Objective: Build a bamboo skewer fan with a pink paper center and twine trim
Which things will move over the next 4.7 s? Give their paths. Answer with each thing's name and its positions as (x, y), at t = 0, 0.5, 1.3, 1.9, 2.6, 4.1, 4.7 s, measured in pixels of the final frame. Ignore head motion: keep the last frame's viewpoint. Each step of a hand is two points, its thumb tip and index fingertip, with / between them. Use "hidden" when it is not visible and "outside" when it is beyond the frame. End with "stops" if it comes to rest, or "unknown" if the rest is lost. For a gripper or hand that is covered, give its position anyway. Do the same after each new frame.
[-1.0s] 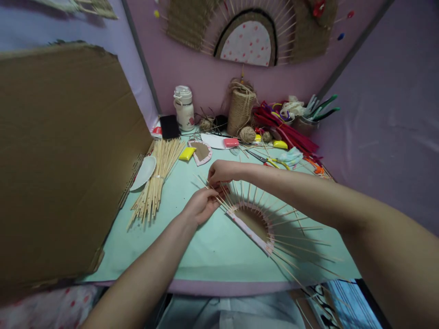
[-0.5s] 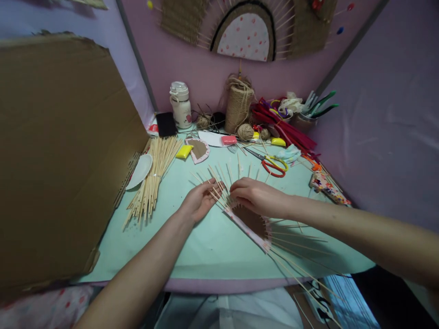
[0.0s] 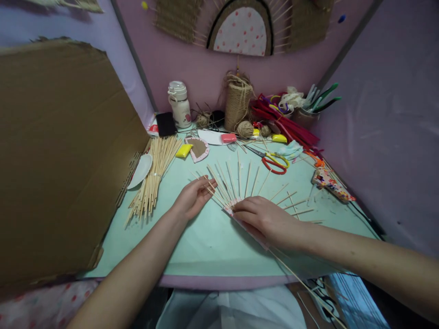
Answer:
left hand: (209, 181)/(208, 178) (187, 184)/(185, 177) (212, 186)/(212, 187) (216, 194)/(208, 191) (218, 196)/(208, 188) (215, 178)/(213, 181) (217, 186)/(209, 183)
right hand: (241, 222)/(231, 220) (250, 235)/(240, 227) (249, 229)/(247, 232) (247, 225)/(242, 227) stops

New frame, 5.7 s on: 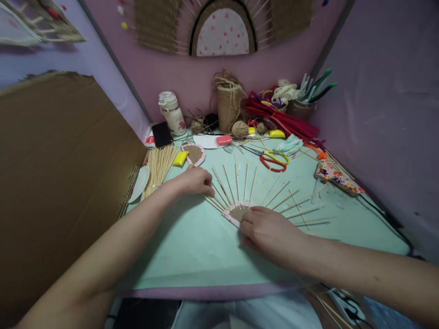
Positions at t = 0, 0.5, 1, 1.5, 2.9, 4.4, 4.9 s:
bamboo skewer fan with pink-edged cardboard center: (245, 213) (251, 218) (252, 217) (252, 219) (252, 218) (252, 222) (252, 222)
left hand: (215, 193)/(205, 190) (214, 193)/(206, 191) (212, 193)/(204, 190) (213, 193)/(205, 190) (217, 192)/(208, 191) (216, 242)/(213, 223) (197, 198)/(205, 189)
right hand: (243, 236)/(245, 232) (212, 176)/(214, 175) (209, 182)/(211, 174) (211, 179)/(214, 176) (223, 197)/(222, 191) (301, 236)/(290, 225) (244, 271)/(239, 250)

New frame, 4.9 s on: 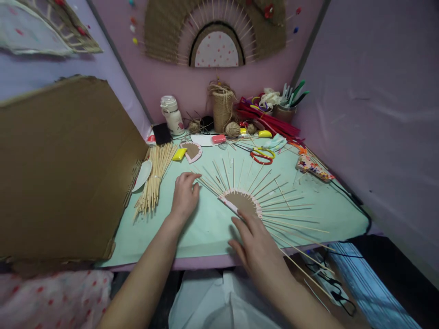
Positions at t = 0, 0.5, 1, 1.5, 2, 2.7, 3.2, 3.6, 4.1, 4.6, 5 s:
left hand: (195, 184)/(202, 177) (194, 191)/(203, 189) (174, 186)/(179, 183) (182, 180)/(184, 179) (184, 181)/(186, 180) (184, 179)/(182, 178) (186, 176)/(183, 176) (187, 175)/(181, 170) (187, 175)/(183, 173) stops
right hand: (234, 239)/(230, 223) (225, 233)/(231, 211) (228, 234)/(233, 212) (229, 235)/(232, 212) (228, 235)/(232, 213) (229, 234)/(231, 213) (229, 234)/(231, 212) (227, 230)/(229, 211) (211, 224)/(216, 204) (214, 220)/(219, 203) (215, 218)/(221, 200)

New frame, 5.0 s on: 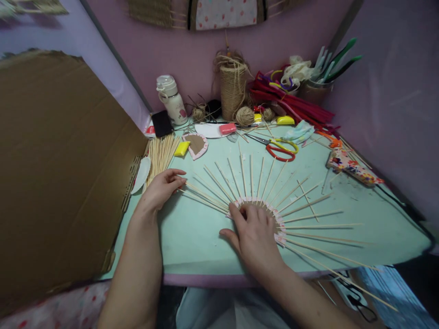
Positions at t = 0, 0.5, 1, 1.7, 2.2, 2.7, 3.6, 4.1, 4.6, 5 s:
left hand: (190, 179)/(186, 175) (190, 179)/(186, 175) (191, 179)/(186, 175) (192, 179)/(187, 175) (192, 178)/(187, 175) (193, 179)/(188, 175) (192, 180)/(188, 176) (192, 180)/(187, 177) (194, 181)/(188, 182) (190, 193)/(185, 192)
right hand: (223, 229)/(231, 207) (224, 225)/(234, 204) (226, 223)/(237, 202) (232, 221)/(245, 200) (233, 221)/(245, 199) (226, 260)/(243, 226) (240, 247)/(253, 220) (236, 228)/(250, 201) (249, 245)/(250, 221) (270, 239)/(256, 226)

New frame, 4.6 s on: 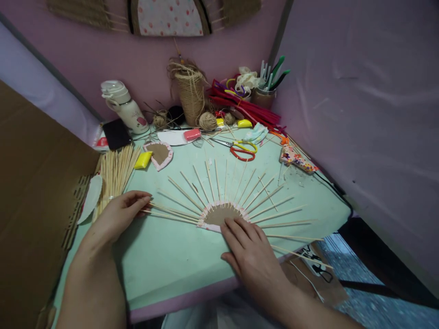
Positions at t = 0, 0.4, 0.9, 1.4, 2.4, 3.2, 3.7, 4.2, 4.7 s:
left hand: (156, 198)/(152, 199) (153, 211)/(149, 210) (155, 216)/(153, 215) (154, 217)/(153, 216) (153, 218)/(152, 216) (153, 218)/(152, 217) (153, 219)/(152, 217) (148, 218)/(146, 210) (149, 218)/(148, 211)
right hand: (222, 251)/(221, 227) (239, 241)/(226, 231) (243, 220)/(229, 201) (233, 215)/(220, 198) (224, 224)/(209, 211) (219, 233)/(202, 221) (218, 237)/(202, 225) stops

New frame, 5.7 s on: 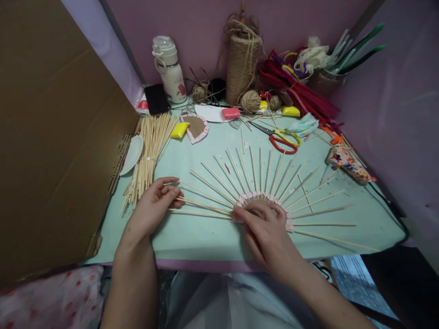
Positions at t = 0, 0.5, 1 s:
left hand: (184, 186)/(179, 180) (173, 191)/(168, 184) (173, 198)/(164, 185)
right hand: (249, 227)/(233, 212) (254, 231)/(243, 217) (261, 239)/(251, 228)

